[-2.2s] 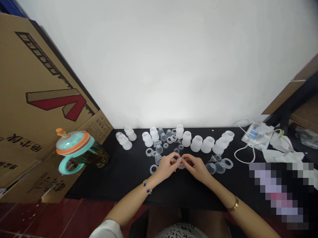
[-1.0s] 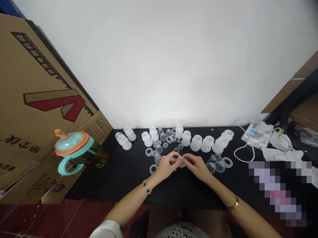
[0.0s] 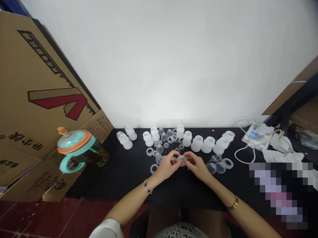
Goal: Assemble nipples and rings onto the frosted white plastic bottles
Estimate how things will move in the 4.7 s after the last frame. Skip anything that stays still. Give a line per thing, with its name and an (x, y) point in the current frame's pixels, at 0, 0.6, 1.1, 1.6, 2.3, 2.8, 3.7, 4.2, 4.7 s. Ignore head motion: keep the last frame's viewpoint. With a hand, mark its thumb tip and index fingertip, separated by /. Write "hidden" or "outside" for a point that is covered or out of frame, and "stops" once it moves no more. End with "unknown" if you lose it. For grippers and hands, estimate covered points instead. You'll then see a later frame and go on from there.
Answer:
right hand: (183, 159)/(182, 158) (183, 160)/(183, 160) (184, 160)/(183, 160) (184, 160)/(184, 162) (182, 160)/(182, 157) (181, 162)/(180, 154) (181, 162)/(179, 155) (180, 166)/(178, 157) (180, 166)/(178, 158)

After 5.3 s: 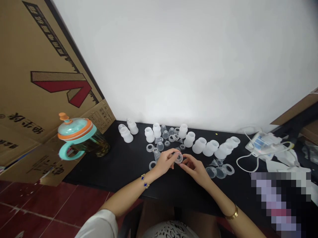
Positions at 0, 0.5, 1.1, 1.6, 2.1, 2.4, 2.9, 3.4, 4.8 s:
clear nipple with ring: (178, 158) (178, 159) (180, 160) (181, 162) (182, 164) stops
left hand: (179, 153)/(181, 155) (178, 155)/(181, 156) (179, 156)/(183, 157) (181, 158)/(181, 158) (180, 162)/(182, 161) (181, 161)/(182, 160) (182, 162)/(182, 159) (180, 160)/(181, 157) (181, 162)/(181, 162)
right hand: (180, 164)/(180, 157) (181, 164)/(180, 158) (182, 162)/(181, 162) (183, 161)/(183, 162) (183, 162)/(183, 163) (183, 162)/(184, 162) (184, 161)/(184, 161) (182, 162)/(182, 159) (183, 163)/(182, 162)

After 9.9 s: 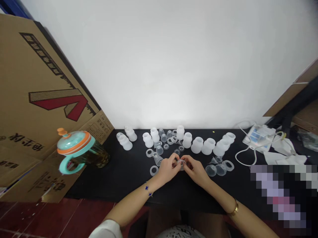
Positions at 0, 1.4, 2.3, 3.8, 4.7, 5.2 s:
clear nipple with ring: (181, 165) (182, 165) (182, 163) (177, 160) (181, 160) (184, 161)
left hand: (181, 162)/(180, 162) (182, 162)/(181, 160) (183, 164)/(182, 161) (183, 162)/(182, 152) (183, 164)/(184, 164) (185, 167)/(187, 158)
right hand: (183, 163)/(181, 161) (183, 163)/(181, 162) (185, 164)/(182, 162) (182, 162)/(181, 154) (181, 165)/(180, 155) (184, 164)/(184, 156)

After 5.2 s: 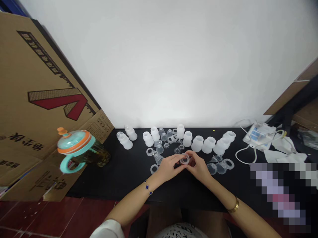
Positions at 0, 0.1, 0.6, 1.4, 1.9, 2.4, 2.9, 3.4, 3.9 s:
clear nipple with ring: (184, 159) (184, 159) (185, 158) (185, 158) (185, 157) (184, 155) (181, 152) (182, 156) (182, 156)
left hand: (186, 165)/(187, 156) (185, 164)/(188, 157) (182, 163)/(189, 158) (184, 164)/(187, 156) (184, 163)/(185, 157) (180, 160)/(186, 159) (177, 153)/(180, 155) (178, 152)/(180, 159) (179, 153)/(180, 160)

